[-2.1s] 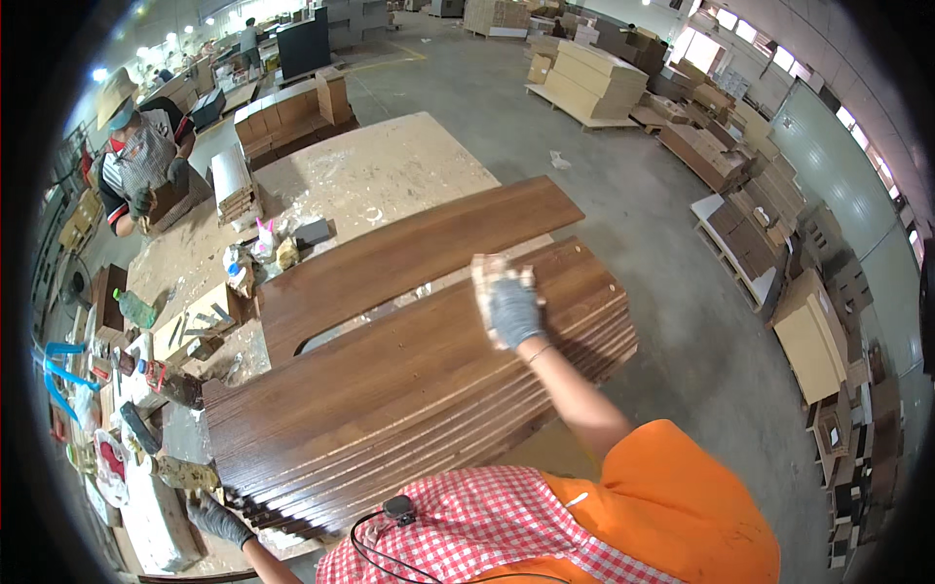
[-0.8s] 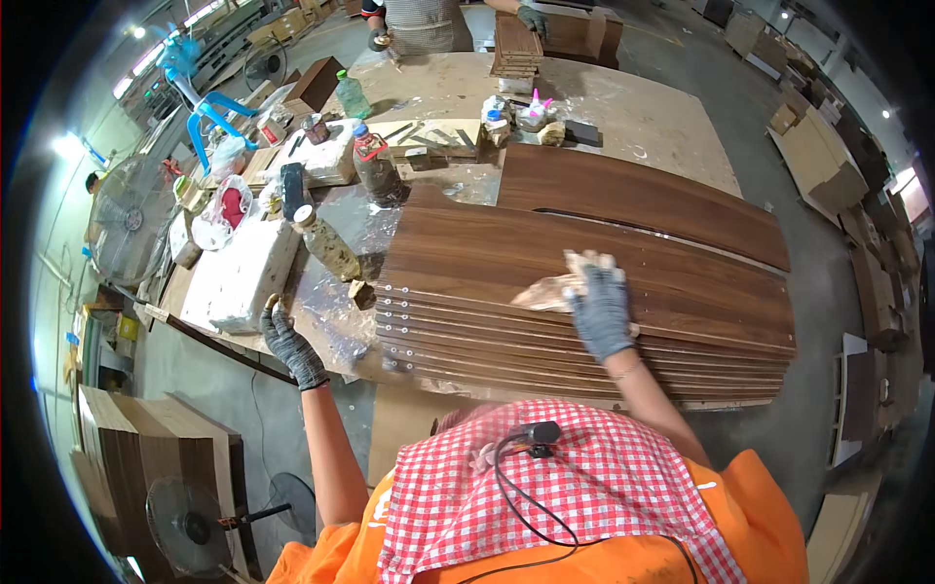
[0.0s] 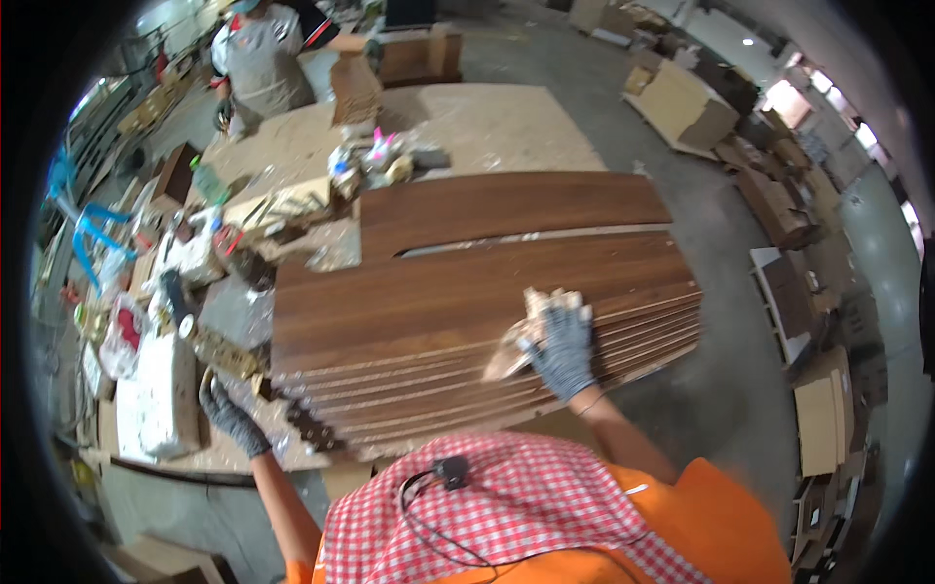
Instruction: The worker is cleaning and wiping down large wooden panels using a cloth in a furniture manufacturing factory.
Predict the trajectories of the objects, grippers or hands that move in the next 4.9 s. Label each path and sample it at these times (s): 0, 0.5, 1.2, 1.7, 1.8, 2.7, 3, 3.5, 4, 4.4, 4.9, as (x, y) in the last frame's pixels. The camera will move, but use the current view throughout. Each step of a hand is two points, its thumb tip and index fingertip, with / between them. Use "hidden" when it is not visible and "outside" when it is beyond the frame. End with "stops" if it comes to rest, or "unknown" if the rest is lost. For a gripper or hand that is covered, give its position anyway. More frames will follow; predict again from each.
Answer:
stained white cloth: (529, 333) (392, 394) (471, 278) (632, 258) (679, 239) (692, 233) (735, 221) (735, 233) (749, 290) (728, 311) (722, 269)
long brown wooden panel: (489, 296) (489, 296) (489, 296) (464, 317) (496, 298) (497, 291) (492, 261) (486, 257) (509, 320) (520, 324) (504, 326)
left hand: (213, 381)/(211, 372) (283, 335)/(271, 326) (292, 340)/(268, 325) (254, 317)/(247, 327) (283, 272)/(280, 284) (268, 242)/(263, 258) (207, 242)/(206, 235) (177, 305)/(183, 271) (210, 416)/(211, 391) (255, 446)/(253, 424) (293, 432)/(283, 413)
right hand: (524, 336)/(544, 294) (386, 389)/(365, 348) (481, 273)/(481, 251) (640, 257)/(645, 248) (682, 240)/(680, 240) (690, 224)/(683, 225) (738, 216)/(730, 215) (748, 216)/(746, 217) (749, 282)/(741, 274) (736, 286)/(733, 282) (721, 274)/(723, 270)

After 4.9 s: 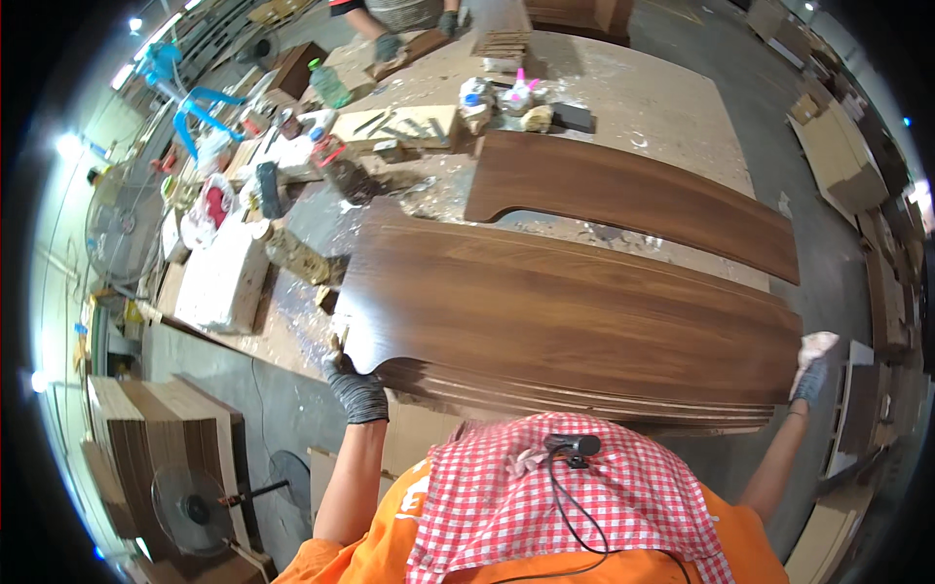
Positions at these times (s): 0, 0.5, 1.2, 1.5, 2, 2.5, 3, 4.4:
stained white cloth: (812, 353) (475, 295) (441, 339) (459, 360) (507, 365) (515, 356) (502, 354) (402, 290)
long brown wooden panel: (584, 321) (585, 297) stops
small yellow sanding sponge: (326, 299) (320, 301) (392, 290) (450, 314) (490, 334) (521, 339) (533, 344) (357, 384)
left hand: (337, 353)/(335, 331) (333, 312)/(305, 300) (366, 293)/(382, 284) (445, 324)/(448, 313) (486, 354)/(475, 314) (527, 376)/(493, 312) (498, 370)/(506, 332) (405, 270)/(420, 255)
right hand: (809, 358)/(812, 355) (464, 306)/(466, 284) (470, 279)/(446, 268) (475, 300)/(468, 271) (493, 333)/(492, 316) (530, 344)/(534, 324) (545, 348)/(551, 327) (366, 389)/(385, 381)

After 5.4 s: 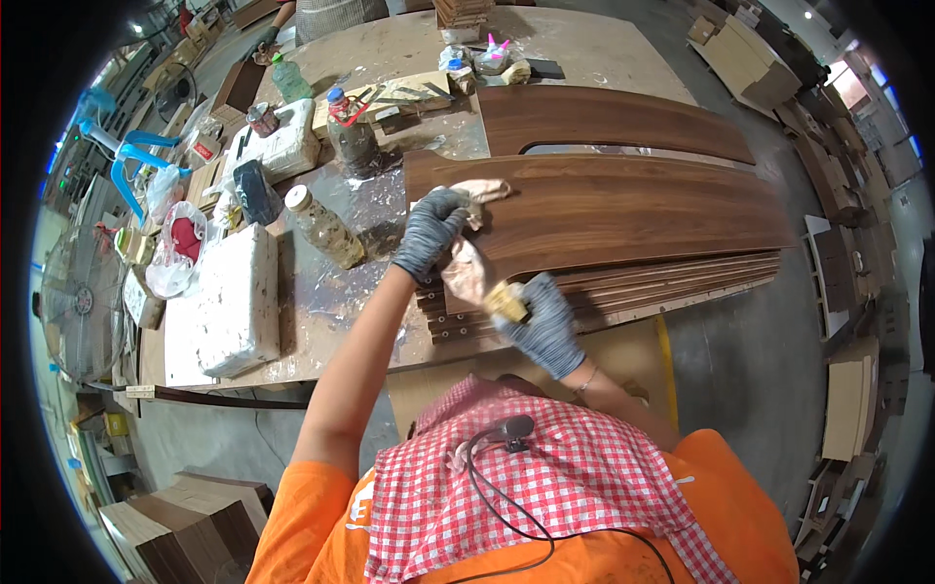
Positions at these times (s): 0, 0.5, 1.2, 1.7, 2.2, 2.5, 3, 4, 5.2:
stained white cloth: (467, 241) (454, 240) (451, 236) (445, 235) (456, 232) (447, 240) (429, 239) (615, 239) (440, 244)
small yellow sanding sponge: (505, 301) (504, 293) (609, 269) (655, 261) (687, 258) (710, 256) (783, 253) (736, 198) (705, 183)
left hand: (465, 211)/(470, 204) (449, 215)/(459, 209) (443, 216)/(453, 213) (439, 214)/(451, 210) (456, 220)/(458, 192) (443, 221)/(441, 195) (428, 224)/(424, 198) (627, 246)/(628, 204) (437, 250)/(419, 231)
right hand: (498, 317)/(519, 295) (496, 306)/(514, 289) (596, 273)/(615, 269) (646, 263)/(662, 263) (681, 262)/(694, 258) (703, 257)/(715, 257) (778, 252)/(786, 254) (745, 191)/(736, 189) (714, 175)/(706, 173)

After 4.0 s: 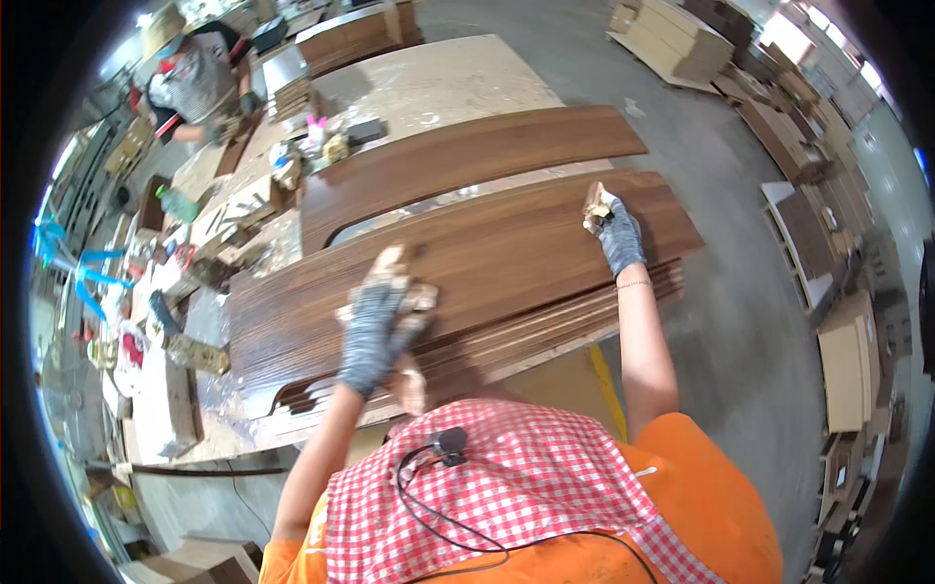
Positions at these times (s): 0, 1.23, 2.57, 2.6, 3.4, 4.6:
stained white cloth: (394, 321) (275, 346) (273, 355) (274, 355) (288, 343) (273, 308)
small yellow sanding sponge: (598, 207) (547, 202) (595, 183) (586, 185) (353, 243) (373, 310)
left hand: (415, 323)/(406, 277) (271, 353)/(259, 339) (268, 360)/(254, 346) (266, 359)/(252, 344) (291, 347)/(279, 328) (275, 299)/(261, 282)
right hand: (606, 195)/(598, 195) (555, 189)/(549, 189) (581, 182)/(598, 184) (576, 183)/(592, 184) (343, 245)/(361, 243) (375, 308)/(379, 300)

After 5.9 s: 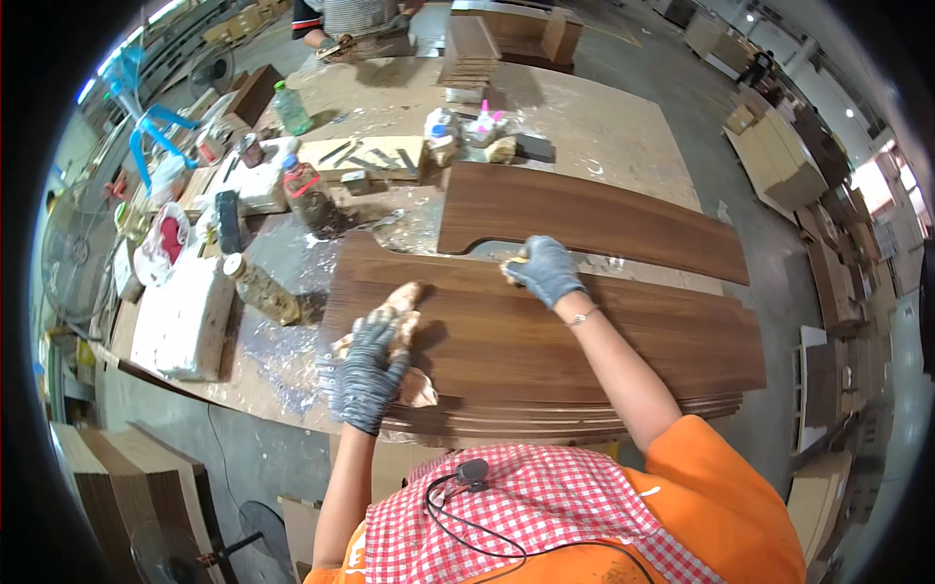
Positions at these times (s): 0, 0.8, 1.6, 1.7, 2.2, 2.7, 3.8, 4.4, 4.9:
stained white cloth: (392, 345) (398, 347) (368, 348) (380, 345) (518, 312) (533, 285) (737, 313) (435, 265) (561, 345)
small yellow sanding sponge: (513, 270) (516, 268) (752, 314) (763, 303) (505, 325) (274, 329) (293, 339) stops
left hand: (398, 350)/(394, 320) (394, 351)/(393, 325) (363, 357)/(354, 334) (378, 353)/(366, 329) (491, 350)/(481, 301) (283, 328)/(271, 315) (291, 357)/(286, 349) (334, 364)/(332, 348) (297, 362)/(291, 351)
right hand: (506, 267)/(523, 264) (508, 267)/(527, 262) (748, 310)/(758, 310) (761, 305)/(771, 304) (490, 337)/(495, 309) (503, 302)/(528, 268) (728, 299)/(736, 300) (422, 286)/(423, 260) (545, 369)/(561, 335)

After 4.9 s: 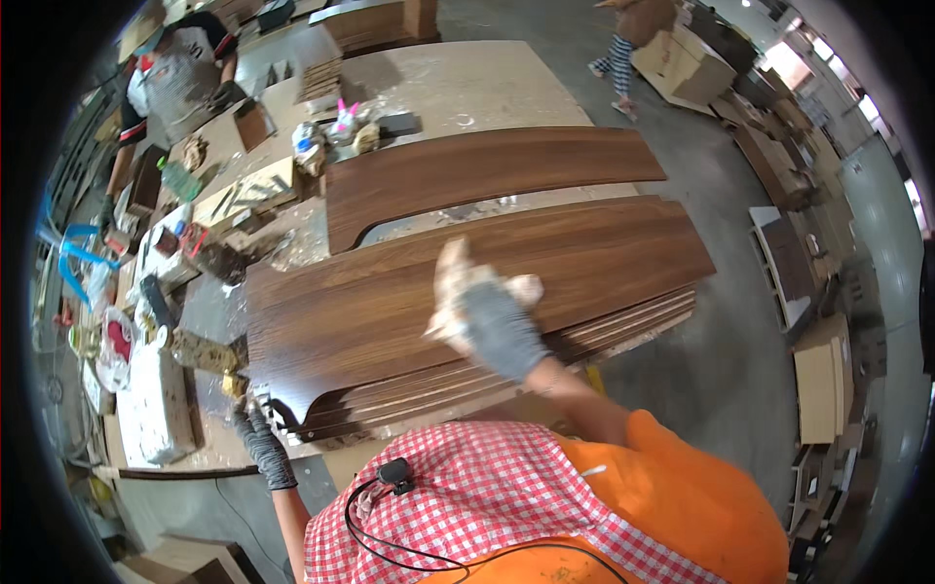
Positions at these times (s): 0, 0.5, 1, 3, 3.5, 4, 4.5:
stained white cloth: (467, 299) (695, 271) (699, 264) (684, 177) (664, 182) (663, 190) (660, 178)
long brown wooden panel: (489, 296) (495, 296) (490, 286) (486, 171) (489, 189) stops
left hand: (250, 405)/(244, 397) (265, 364)/(249, 371) (236, 355)/(242, 356) (271, 217)/(264, 227) (287, 226)/(288, 238) (334, 231)/(310, 239) (346, 255)/(305, 223)
right hand: (460, 328)/(463, 290) (697, 249)/(704, 252) (709, 240)/(705, 247) (702, 162)/(698, 171) (669, 161)/(669, 170) (668, 161)/(674, 172) (656, 160)/(656, 170)

